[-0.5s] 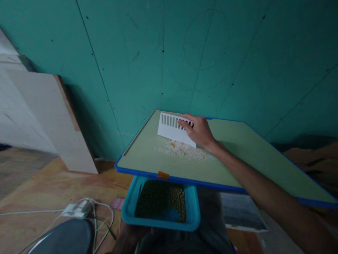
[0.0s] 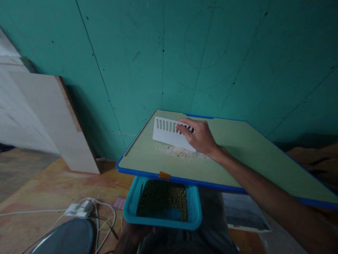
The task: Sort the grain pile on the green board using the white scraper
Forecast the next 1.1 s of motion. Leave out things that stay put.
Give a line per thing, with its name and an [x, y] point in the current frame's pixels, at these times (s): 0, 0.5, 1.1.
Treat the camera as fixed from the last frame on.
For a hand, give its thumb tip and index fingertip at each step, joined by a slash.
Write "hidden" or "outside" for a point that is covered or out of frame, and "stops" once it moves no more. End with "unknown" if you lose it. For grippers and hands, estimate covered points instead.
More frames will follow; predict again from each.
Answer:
blue plastic tray of beans: [163, 202] [162, 202] [156, 202]
pile of pale grains: [182, 152] [177, 149] [172, 151]
left hand: [146, 203]/[148, 203] [145, 204]/[147, 201] [137, 205]/[138, 199]
right hand: [178, 125]/[174, 125] [185, 122]/[181, 118] [178, 125]/[174, 121]

